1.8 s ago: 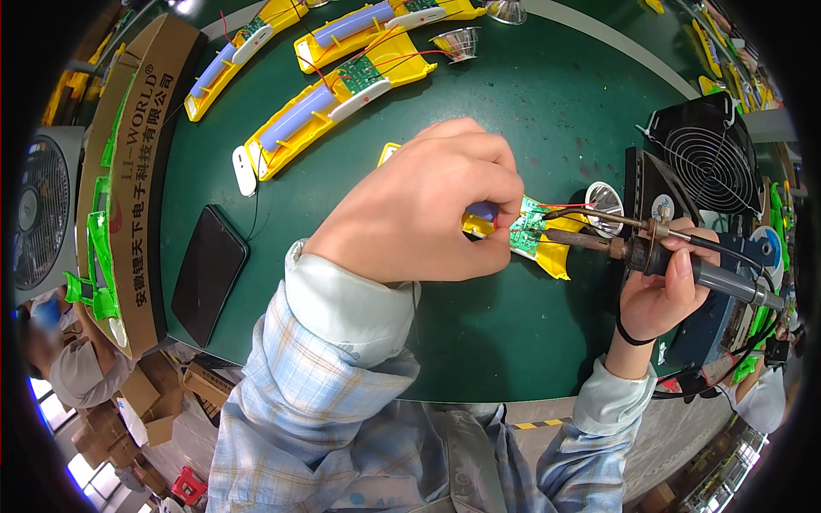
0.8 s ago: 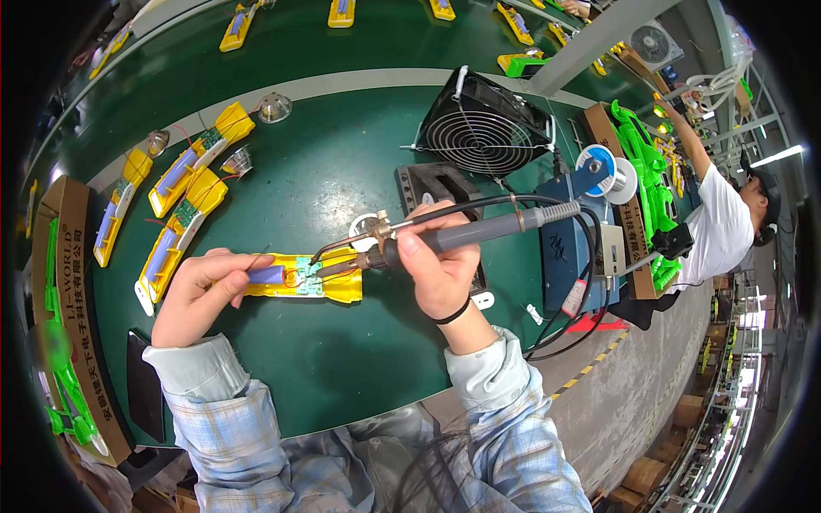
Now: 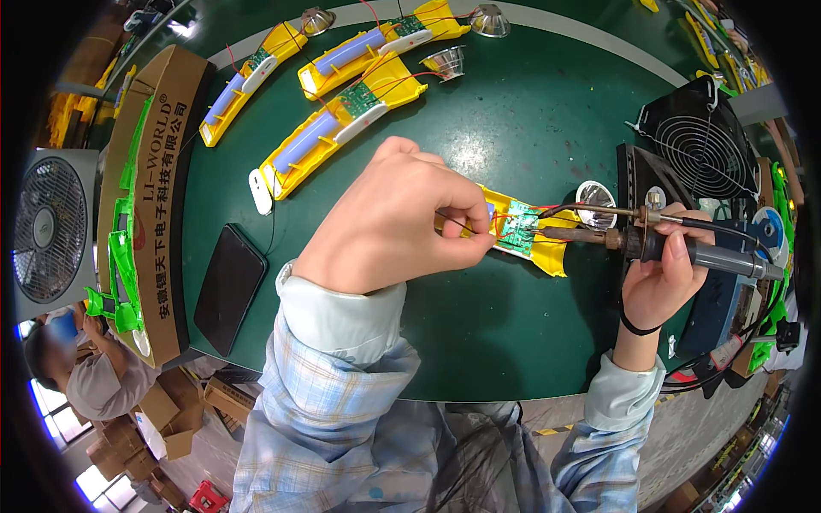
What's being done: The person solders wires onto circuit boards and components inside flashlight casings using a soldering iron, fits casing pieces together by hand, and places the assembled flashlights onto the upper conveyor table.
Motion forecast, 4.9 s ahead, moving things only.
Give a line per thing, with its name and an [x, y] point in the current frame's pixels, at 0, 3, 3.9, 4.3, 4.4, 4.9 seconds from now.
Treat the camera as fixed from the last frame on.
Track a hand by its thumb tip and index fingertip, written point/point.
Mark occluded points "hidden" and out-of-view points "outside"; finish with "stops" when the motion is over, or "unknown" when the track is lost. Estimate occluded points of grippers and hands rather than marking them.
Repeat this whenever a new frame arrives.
gray soldering iron: [652, 245] [645, 248] [650, 243] [659, 239] [661, 253] [661, 215]
yellow flashlight casing with battery and board: [490, 217] [490, 217] [490, 217] [479, 215] [483, 219] [477, 254]
left hand: [468, 237]/[464, 236] [466, 237]/[467, 237] [464, 241]/[466, 238] [465, 248]/[477, 202] [464, 245]/[477, 190] [122, 232]/[125, 223]
right hand: [670, 239]/[670, 229] [671, 239]/[660, 232] [672, 236]/[669, 228] [671, 234]/[667, 229] [674, 249]/[673, 236] [682, 209]/[672, 198]

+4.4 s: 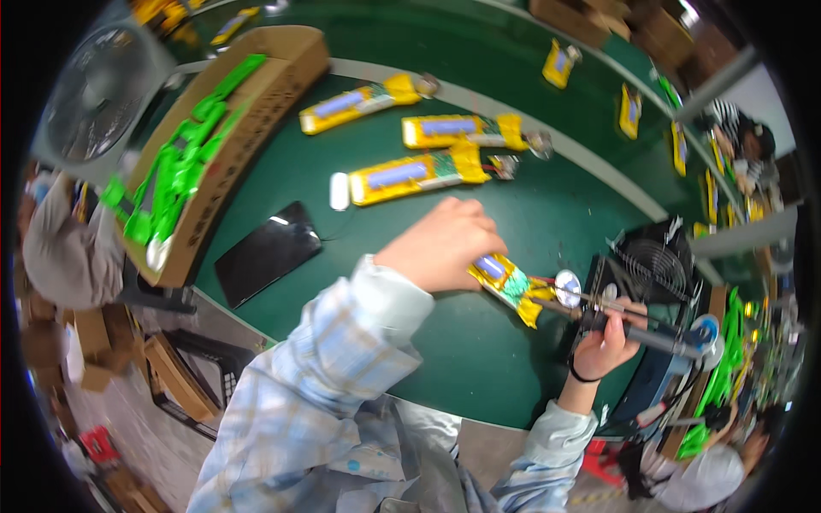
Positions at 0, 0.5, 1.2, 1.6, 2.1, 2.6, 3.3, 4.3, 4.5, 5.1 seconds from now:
gray soldering iron: [605, 322] [612, 302] [600, 303] [606, 308] [606, 307] [617, 319] [617, 319] [626, 325] stops
yellow flashlight casing with battery and board: [495, 272] [484, 294] [484, 294] [484, 294] [484, 294] [484, 294] [484, 294] [481, 326] [463, 328] [463, 328]
green flashlight casing half: hidden [220, 111] [265, 98] [248, 5] [421, 146] [439, 170] [478, 232] [471, 278] stops
left hand: [476, 285]/[498, 252] [217, 150]/[220, 145] [259, 110]/[248, 112] outside [406, 90]/[420, 72] [421, 164]/[436, 141] [454, 236]/[445, 188] [478, 343]/[495, 308] [487, 343]/[500, 305] [517, 320]/[513, 309]
right hand: [615, 319]/[617, 313] [628, 300]/[623, 292] [603, 295]/[606, 296] [609, 298]/[609, 302] [612, 298]/[611, 299] [626, 311]/[626, 308] [623, 312]/[623, 309] [636, 321]/[633, 315] stops

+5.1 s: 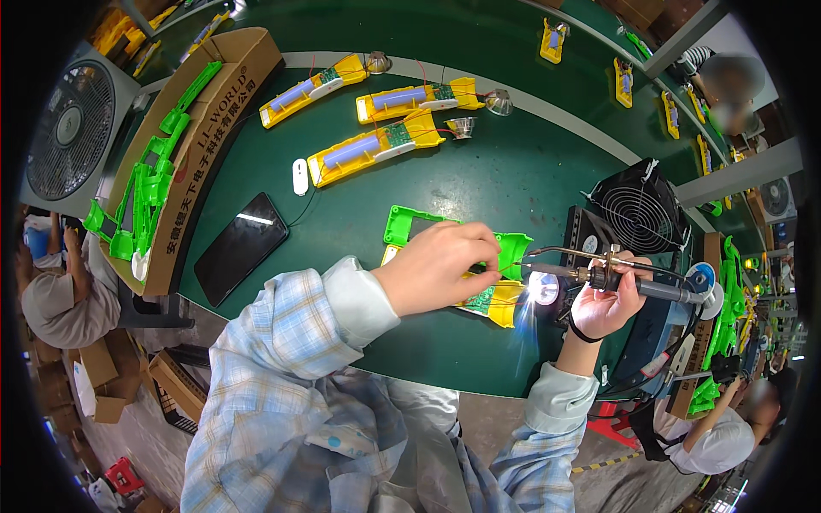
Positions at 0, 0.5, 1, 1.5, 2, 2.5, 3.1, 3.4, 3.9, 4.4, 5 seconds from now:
gray soldering iron: [616, 281] [610, 281] [606, 278] [597, 277] [576, 269] [557, 269] [557, 275] [550, 272] [543, 272] stops
left hand: [492, 282]/[487, 272] [479, 284]/[473, 274] [459, 277]/[457, 272] [452, 271]/[457, 263] [440, 268]/[446, 260] [430, 267]/[430, 263] stops
right hand: [624, 275]/[620, 267] [617, 275]/[613, 271] [619, 272]/[614, 264] [611, 270]/[606, 264] [574, 262]/[580, 263] [545, 262]/[554, 259] [562, 269]/[565, 262] [555, 266]/[562, 261] [545, 265]/[554, 262] stops

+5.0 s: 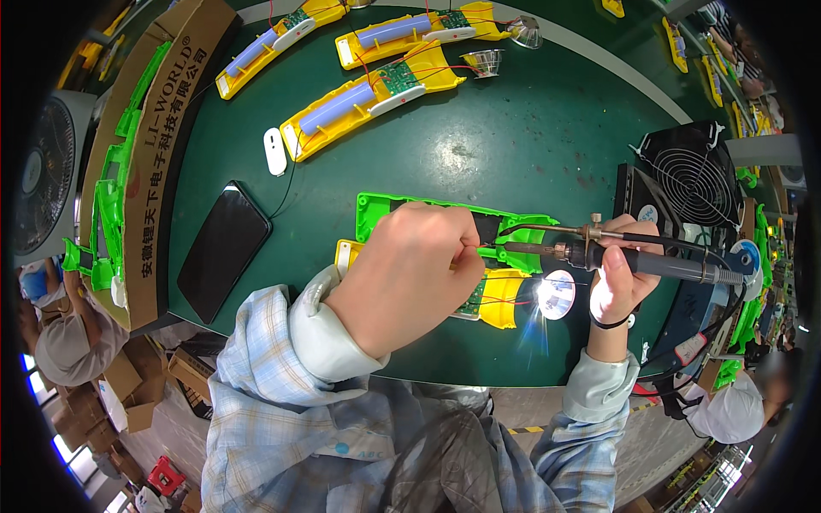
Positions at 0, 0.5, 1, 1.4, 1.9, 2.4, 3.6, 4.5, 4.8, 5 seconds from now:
gray soldering iron: [603, 256] [603, 257] [613, 257] [604, 256] [607, 257] [615, 259] [647, 265] [652, 258] stops
green flashlight casing half: [462, 227] [462, 227] [462, 227] [462, 227] [462, 227] [462, 227] [462, 227] [463, 224] [481, 235] [478, 235]
right hand: [608, 252]/[615, 242] [606, 249]/[613, 240] [618, 252]/[623, 242] [609, 250]/[615, 241] [610, 251]/[615, 241] [620, 254]/[622, 244] [655, 264]/[663, 249] [662, 258]/[663, 244] stops

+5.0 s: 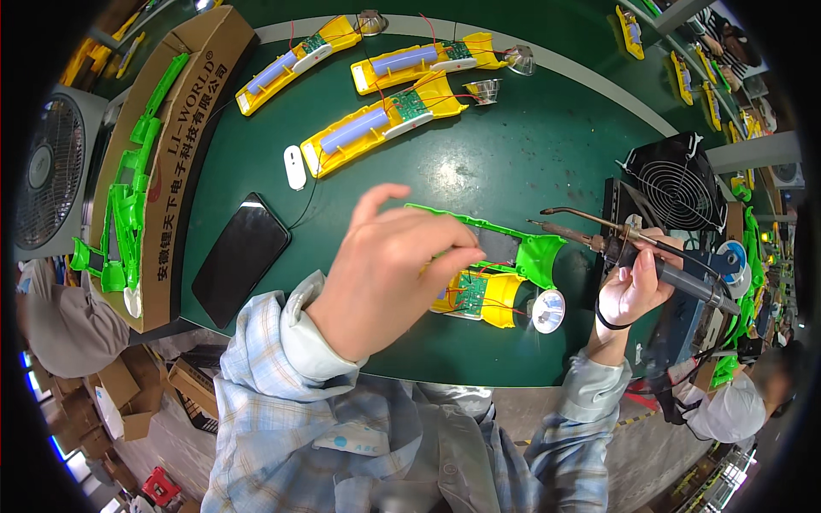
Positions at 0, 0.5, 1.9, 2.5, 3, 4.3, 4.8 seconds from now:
gray soldering iron: [632, 256] [630, 260] [622, 228] [582, 239] [558, 247] [538, 247] [534, 246]
left hand: [459, 257]/[463, 243] [461, 259]/[459, 252] [419, 242]/[416, 245] [410, 235]/[407, 236] [400, 240]/[404, 245] stops
right hand: [644, 255]/[647, 244] [641, 258]/[645, 247] [611, 220]/[619, 209] [591, 241]/[592, 225] [564, 243]/[563, 232] [527, 246]/[534, 236] [527, 243]/[533, 232]

